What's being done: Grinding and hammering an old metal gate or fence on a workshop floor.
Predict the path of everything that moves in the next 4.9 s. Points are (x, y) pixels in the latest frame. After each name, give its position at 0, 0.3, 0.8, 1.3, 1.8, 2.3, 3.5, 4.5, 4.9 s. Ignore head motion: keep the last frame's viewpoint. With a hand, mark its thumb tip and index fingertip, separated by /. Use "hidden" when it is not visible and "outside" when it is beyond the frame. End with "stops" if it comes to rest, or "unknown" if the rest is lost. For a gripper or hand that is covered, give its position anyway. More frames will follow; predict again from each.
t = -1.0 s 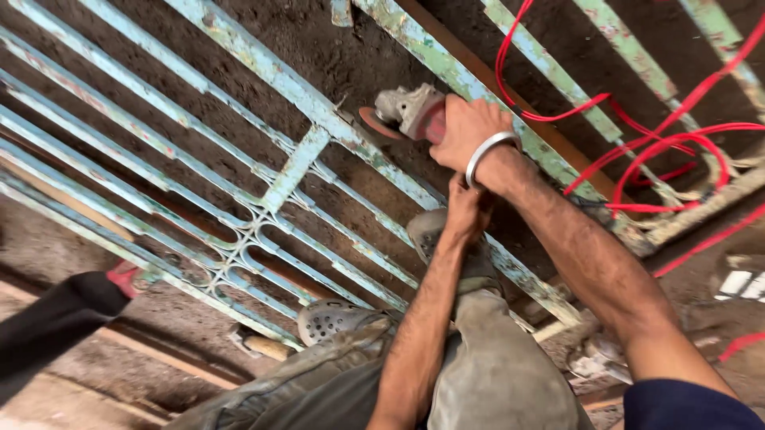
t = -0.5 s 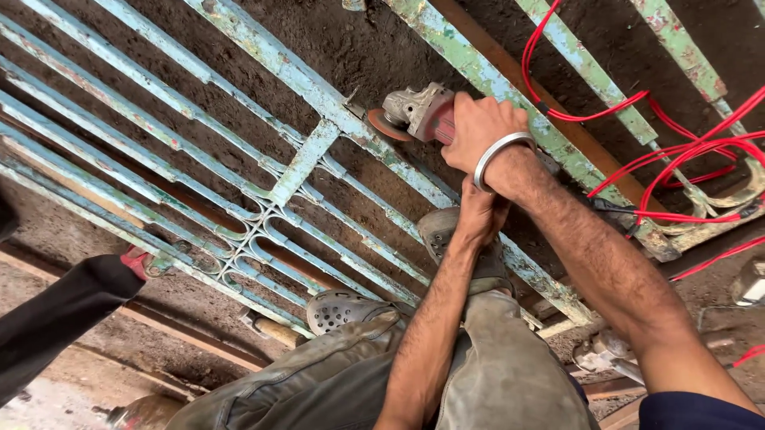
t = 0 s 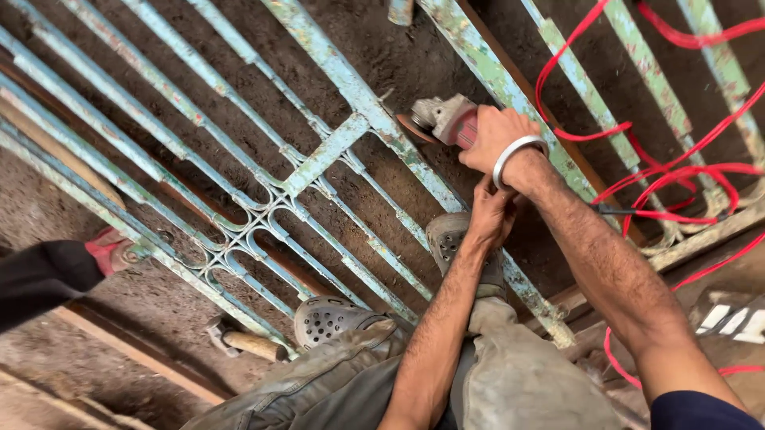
red and grey angle grinder: (464, 128) (475, 127) (494, 120) stops
left hand: (518, 181)/(515, 166) (528, 177)/(527, 164) (540, 167)/(542, 148) (539, 168)/(543, 152) stops
right hand: (469, 156)/(485, 128) (470, 155)/(489, 127) (486, 151)/(501, 122) (487, 150)/(504, 122) (489, 149)/(504, 122) (490, 149)/(504, 125) (491, 145)/(511, 121) (488, 146)/(505, 123) (486, 149)/(505, 122)

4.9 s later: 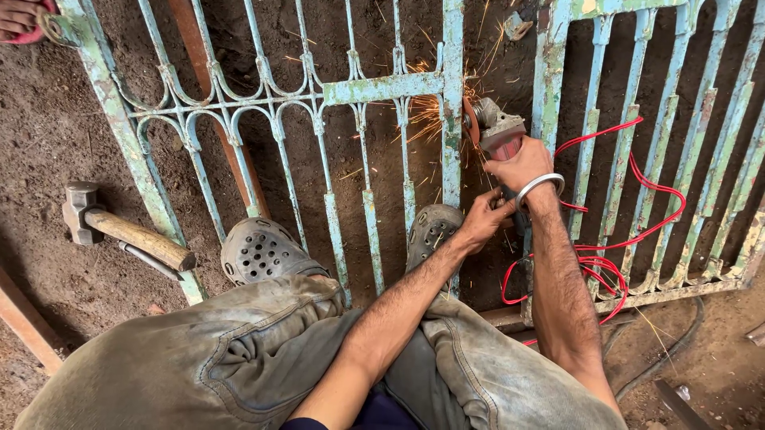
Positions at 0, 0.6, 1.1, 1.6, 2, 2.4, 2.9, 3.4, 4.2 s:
red and grey angle grinder: (506, 146) (506, 146) (506, 146) (506, 146) (506, 146) (507, 147) (503, 147) (485, 159) (468, 149)
left hand: (519, 201)/(520, 196) (521, 200)/(522, 198) (520, 200)/(521, 195) (520, 201)/(520, 198) (520, 201)/(521, 198) (521, 201)/(522, 198) (515, 203)/(516, 201) (496, 219)/(495, 208) (473, 206)/(475, 198)
right hand: (488, 167)/(508, 154) (490, 165)/(510, 151) (490, 166)/(509, 155) (489, 168)/(509, 156) (491, 167)/(508, 154) (491, 167)/(507, 155) (487, 167)/(506, 155) (476, 176)/(497, 159) (471, 171)/(489, 157)

